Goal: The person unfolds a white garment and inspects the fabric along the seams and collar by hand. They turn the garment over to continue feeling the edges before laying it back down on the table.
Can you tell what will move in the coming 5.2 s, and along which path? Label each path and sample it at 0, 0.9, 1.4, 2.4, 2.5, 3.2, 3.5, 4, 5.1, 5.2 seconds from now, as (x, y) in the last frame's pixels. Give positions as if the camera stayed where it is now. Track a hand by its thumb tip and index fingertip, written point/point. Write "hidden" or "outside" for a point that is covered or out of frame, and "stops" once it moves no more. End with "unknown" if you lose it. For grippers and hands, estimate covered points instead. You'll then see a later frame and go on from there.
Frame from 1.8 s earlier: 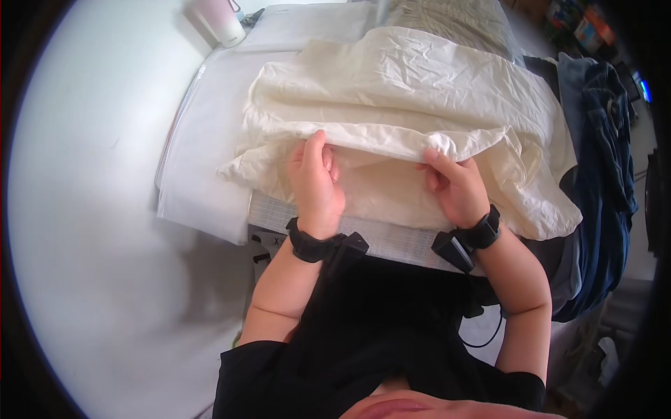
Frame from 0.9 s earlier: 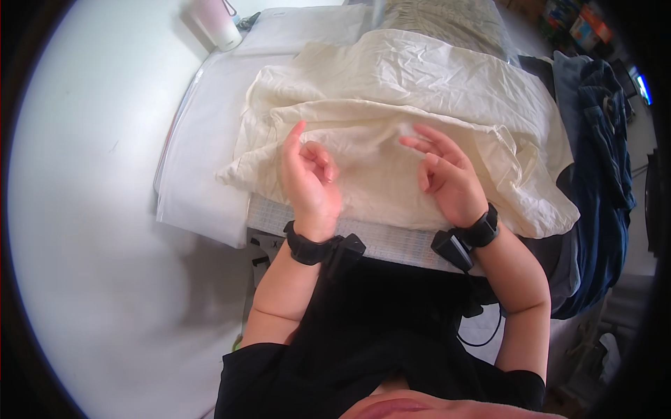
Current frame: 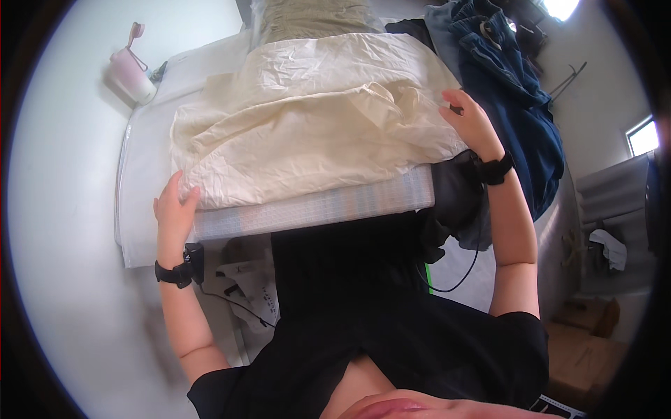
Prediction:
white garment: (320, 120) (316, 154) (310, 152) (293, 160) (292, 159) (291, 135) (295, 145) (354, 139) (366, 139) (368, 139)
left hand: (197, 185)/(183, 169) (178, 217)/(171, 201) (204, 170)/(199, 164) (195, 226)/(178, 201) (195, 227)/(178, 201) (188, 221)/(166, 202) (163, 197)/(152, 178) (319, 78)/(310, 40) (362, 109)/(361, 106) (363, 110)/(363, 106)
right hand: (443, 108)/(445, 92) (484, 164)/(486, 159) (431, 154)/(427, 130) (374, 151)/(367, 135) (367, 149)/(360, 132) (229, 151)/(241, 141) (363, 85)/(357, 94) (430, 120)/(431, 120) (400, 104)/(390, 88) (400, 108)/(391, 93)

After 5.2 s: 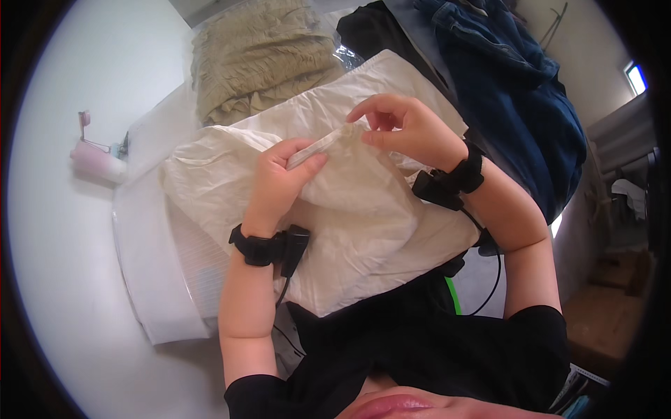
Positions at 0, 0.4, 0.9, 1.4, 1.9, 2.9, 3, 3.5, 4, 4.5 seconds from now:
left hand: (326, 152)/(326, 144) (327, 155)/(325, 147) (335, 162)/(333, 151) (330, 156)/(332, 153) (318, 142)/(322, 144) (339, 159)/(339, 163) (337, 158)/(339, 161) (338, 161)/(340, 160) (328, 160)/(326, 162) (332, 163)/(329, 162)
right hand: (372, 137)/(356, 119) (369, 142)/(362, 134) (369, 149)/(354, 141) (361, 143)/(360, 146) (364, 149)/(362, 131) (363, 153)/(359, 148) (365, 151)/(356, 142) (365, 163)/(359, 156) (373, 155)/(367, 148) (359, 159)/(368, 153)

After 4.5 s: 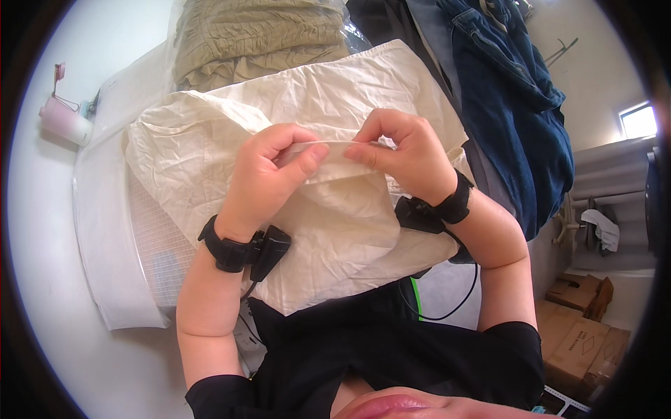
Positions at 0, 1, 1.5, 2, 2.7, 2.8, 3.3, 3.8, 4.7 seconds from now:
white garment: (323, 189) (321, 187) (340, 182) (337, 170) (345, 171) (346, 171) (360, 180) (352, 177) (349, 175)
left hand: (322, 150)/(318, 148) (318, 126)/(315, 131) (342, 116)/(334, 115) (333, 121)/(326, 117) (325, 111)/(317, 108) (327, 113)/(319, 109) (347, 137)/(343, 133) (335, 126)/(323, 123) (340, 129)/(329, 125)
right hand: (353, 150)/(363, 145) (361, 132)/(367, 130) (378, 123)/(365, 113) (377, 119)/(375, 118) (399, 116)/(391, 115) (394, 111)/(384, 112) (382, 129)/(380, 111) (375, 131)/(373, 126) (369, 136)/(368, 127)

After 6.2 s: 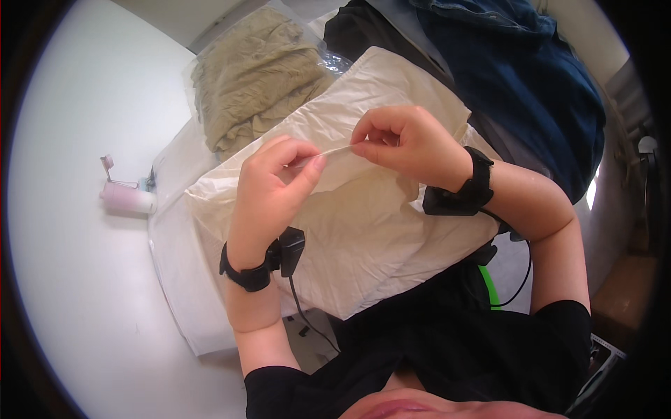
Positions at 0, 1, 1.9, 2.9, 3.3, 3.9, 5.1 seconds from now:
white garment: (351, 191) (330, 204) (329, 204) (327, 200) (327, 200) (329, 199) (326, 203)
left hand: (322, 158)/(315, 156) (300, 174)/(297, 173) (289, 175)/(292, 178) (292, 178)/(293, 178) (292, 178)/(294, 178) (293, 178)/(295, 178) (298, 180)/(295, 176)
right hand: (363, 147)/(364, 143) (305, 151)/(306, 143) (324, 157)/(317, 148) (321, 166)/(325, 161) (321, 165)/(325, 163) (323, 160)/(325, 161) (320, 172)/(307, 155)

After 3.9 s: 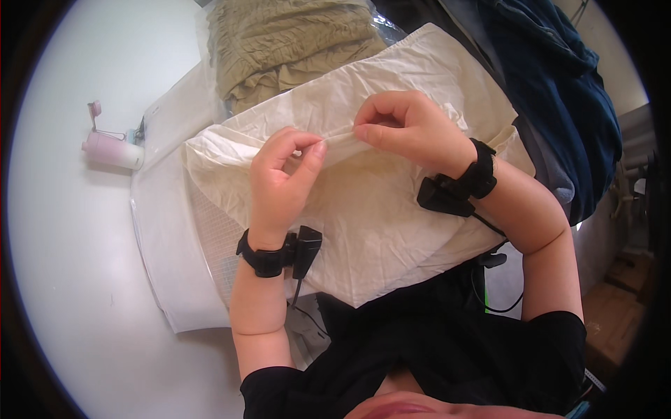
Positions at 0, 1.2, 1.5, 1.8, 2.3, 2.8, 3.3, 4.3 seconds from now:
left hand: (322, 143)/(323, 143) (330, 147)/(326, 141) (336, 156)/(332, 151) (307, 144)/(302, 142) (307, 142)/(301, 145) (327, 157)/(324, 153) (291, 149)/(284, 142) (162, 154)/(159, 159)
right hand: (366, 128)/(364, 130) (361, 141)/(350, 118) (364, 149)/(358, 137) (361, 129)/(365, 121) (363, 135)/(369, 131) (358, 147)/(354, 132) (363, 139)/(359, 131) (387, 83)/(388, 78)

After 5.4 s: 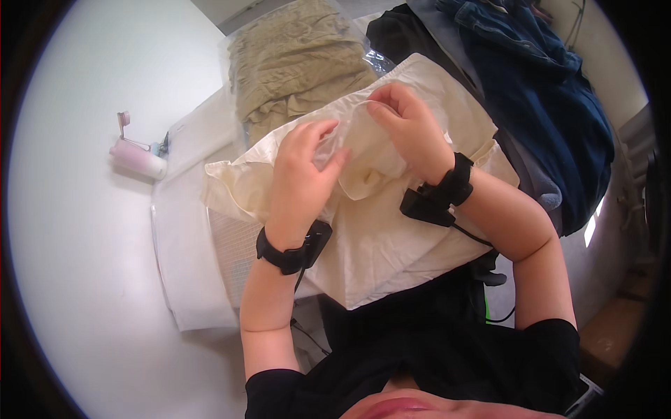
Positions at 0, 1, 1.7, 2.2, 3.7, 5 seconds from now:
white garment: (367, 189) (356, 200) (375, 165) (371, 166) (403, 205) (385, 210)
left hand: (348, 146)/(338, 125) (295, 92)/(298, 89) (317, 82)/(313, 79) (305, 94)/(307, 86) (389, 159)/(388, 142) (379, 182)/(383, 166)
right hand: (376, 102)/(374, 99) (356, 168)/(358, 156) (330, 216)/(329, 204) (330, 222)/(332, 210) (278, 170)/(285, 160) (287, 193)/(295, 186)

